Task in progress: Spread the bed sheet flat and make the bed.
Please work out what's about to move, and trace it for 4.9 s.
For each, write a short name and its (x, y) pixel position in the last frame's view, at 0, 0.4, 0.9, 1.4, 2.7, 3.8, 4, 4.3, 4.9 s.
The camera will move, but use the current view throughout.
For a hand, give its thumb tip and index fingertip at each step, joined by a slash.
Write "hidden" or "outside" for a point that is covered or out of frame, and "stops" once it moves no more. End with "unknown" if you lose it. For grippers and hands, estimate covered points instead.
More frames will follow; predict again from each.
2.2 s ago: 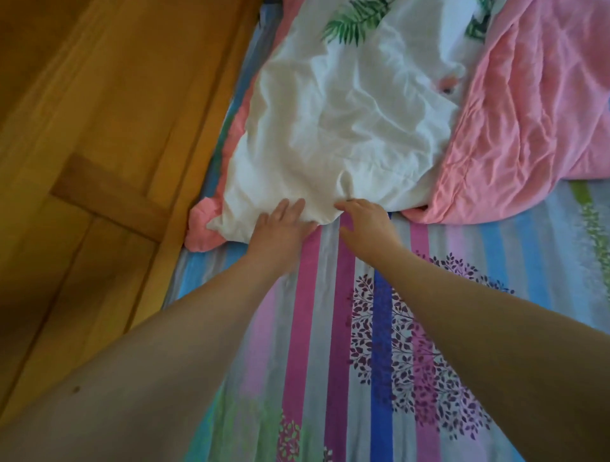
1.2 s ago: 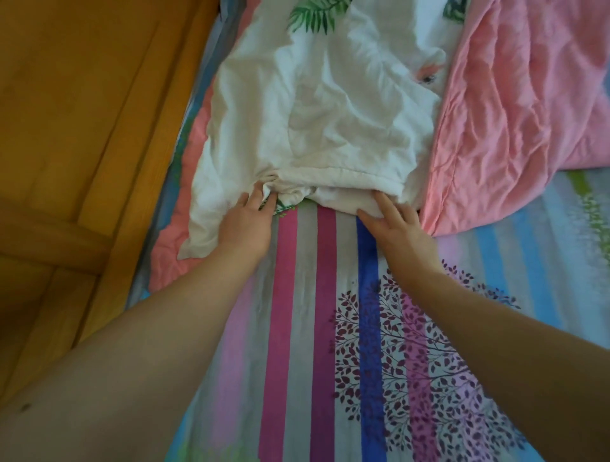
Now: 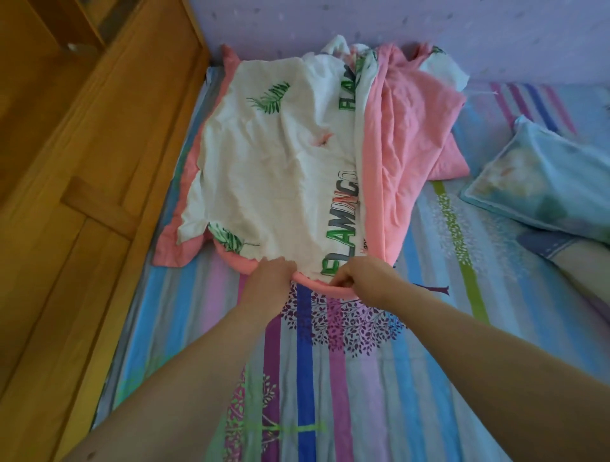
white and pink floral quilt: (324, 162) (318, 170) (308, 200) (320, 218) outside outside outside outside outside
left hand: (278, 273)/(291, 276) (299, 287)/(282, 299) (265, 375)/(252, 339) (239, 348)/(239, 343) outside outside outside outside outside
right hand: (353, 285)/(326, 283) (317, 315)/(296, 257) (298, 324)/(314, 333) (316, 353)/(335, 389) outside outside outside outside outside

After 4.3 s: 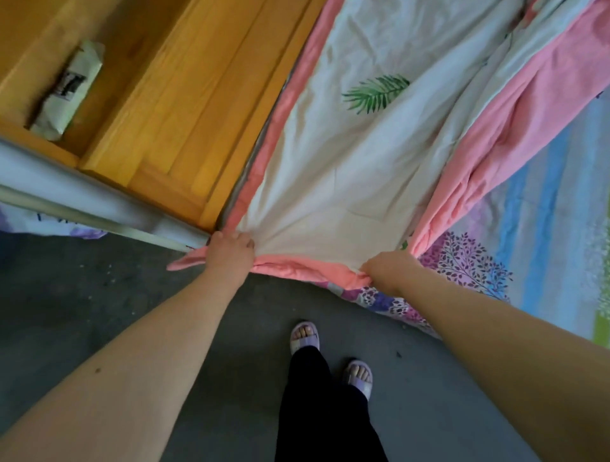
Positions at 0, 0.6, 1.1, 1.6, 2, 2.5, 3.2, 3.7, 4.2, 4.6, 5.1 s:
white and pink floral quilt: (419, 110) (399, 120) (392, 126) (393, 112) (442, 118) stops
left hand: (240, 257)/(248, 239) (245, 221)/(245, 223) (251, 207)/(252, 201) (238, 199)/(242, 179) (238, 173)/(246, 177) (280, 42)/(290, 52) (309, 88)/(314, 96) (348, 65)/(368, 25) (348, 76)/(369, 32) (349, 51)/(370, 27) (358, 27)/(368, 29)
right hand: (378, 273)/(371, 276) (329, 279)/(329, 259) (325, 234)/(307, 202) (320, 241)/(301, 214) (328, 210)/(313, 188) (389, 92)/(379, 68) (363, 93)/(354, 83) (386, 61)/(386, 38) (389, 66)/(399, 16) (393, 57)/(394, 22) (398, 45)/(399, 11)

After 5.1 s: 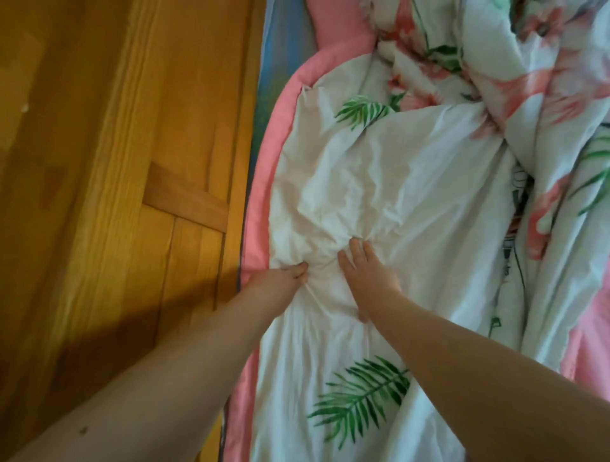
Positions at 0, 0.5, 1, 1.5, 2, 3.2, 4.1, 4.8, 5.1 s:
white and pink floral quilt: (438, 229) (438, 229) (438, 229) (438, 229) (438, 229) (428, 141) (432, 141) (440, 153) (437, 164)
left hand: (294, 293)/(308, 270) (306, 167)/(310, 156) (296, 185)/(309, 117) (299, 183)/(314, 113) (300, 180)/(315, 109) (309, 95)/(309, 82) (268, 166)/(268, 171) (292, 247)/(279, 196) (286, 288)/(268, 260)
right hand: (358, 295)/(342, 242) (335, 182)/(345, 126) (336, 176)/(343, 112) (346, 173)/(339, 104) (354, 147)/(333, 93) (350, 144)/(343, 89) (368, 176)/(347, 178) (365, 238)/(342, 205) (375, 273)/(369, 247)

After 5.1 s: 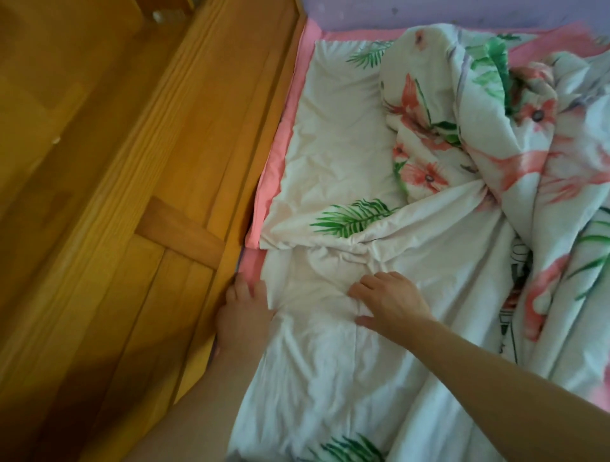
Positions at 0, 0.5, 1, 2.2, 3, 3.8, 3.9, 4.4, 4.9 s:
white and pink floral quilt: (434, 229) (456, 283) (457, 306) (441, 262) (442, 211) stops
left hand: (270, 339)/(256, 307) (234, 325)/(241, 323) (235, 394)/(234, 380) (260, 252)/(267, 229) (300, 204)/(310, 200) (366, 191)/(379, 138) (362, 194)/(379, 137) (356, 185)/(378, 139) (361, 180)/(382, 131)
right hand: (365, 335)/(360, 306) (350, 339)/(350, 332) (351, 394)/(344, 376) (351, 318)/(332, 283) (381, 250)/(356, 233) (420, 177)/(412, 123) (420, 177)/(412, 124) (424, 169)/(411, 118) (419, 166)/(411, 118)

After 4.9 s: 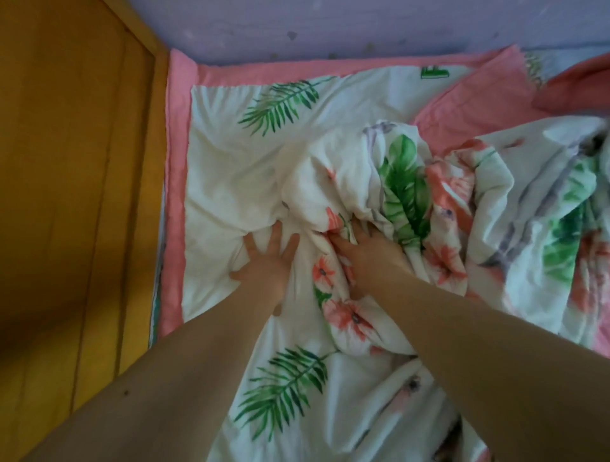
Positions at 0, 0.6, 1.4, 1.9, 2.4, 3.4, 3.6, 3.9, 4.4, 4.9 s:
white and pink floral quilt: (381, 243) (381, 243) (381, 243) (381, 243) (393, 270) outside outside outside outside outside
left hand: (279, 314)/(297, 234) (276, 311)/(294, 234) (268, 315)/(297, 231) (273, 315)/(297, 230) (273, 300)/(291, 241) outside outside outside outside outside
right hand: (345, 286)/(329, 220) (347, 285)/(328, 222) (350, 281)/(324, 225) (345, 279)/(323, 224) (373, 268)/(344, 246) outside outside outside outside outside

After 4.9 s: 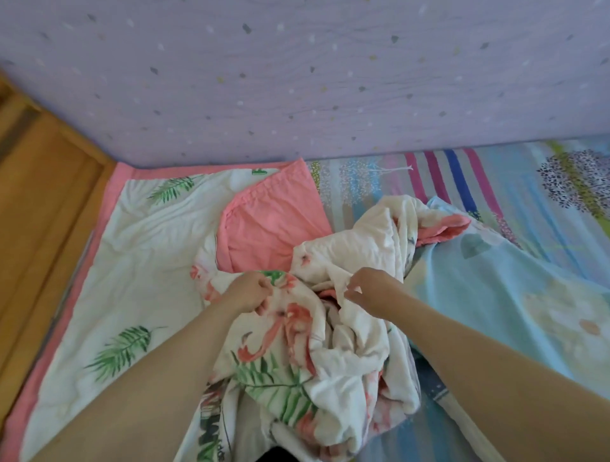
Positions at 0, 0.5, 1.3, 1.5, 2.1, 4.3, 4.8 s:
white and pink floral quilt: (253, 295) (239, 264) (245, 282) (259, 282) (313, 281) (240, 282) (237, 284)
left hand: (265, 291)/(271, 298) (274, 292)/(268, 294) (244, 305)/(244, 294) (254, 309)/(254, 314) (425, 322)/(410, 296) (240, 311)/(247, 315) (218, 293)/(225, 295)
right hand: (345, 289)/(350, 287) (316, 276)/(301, 273) (312, 279)/(304, 271) (334, 280)/(336, 277) (483, 250)/(471, 247) (282, 320)/(260, 313) (273, 305)/(262, 306)

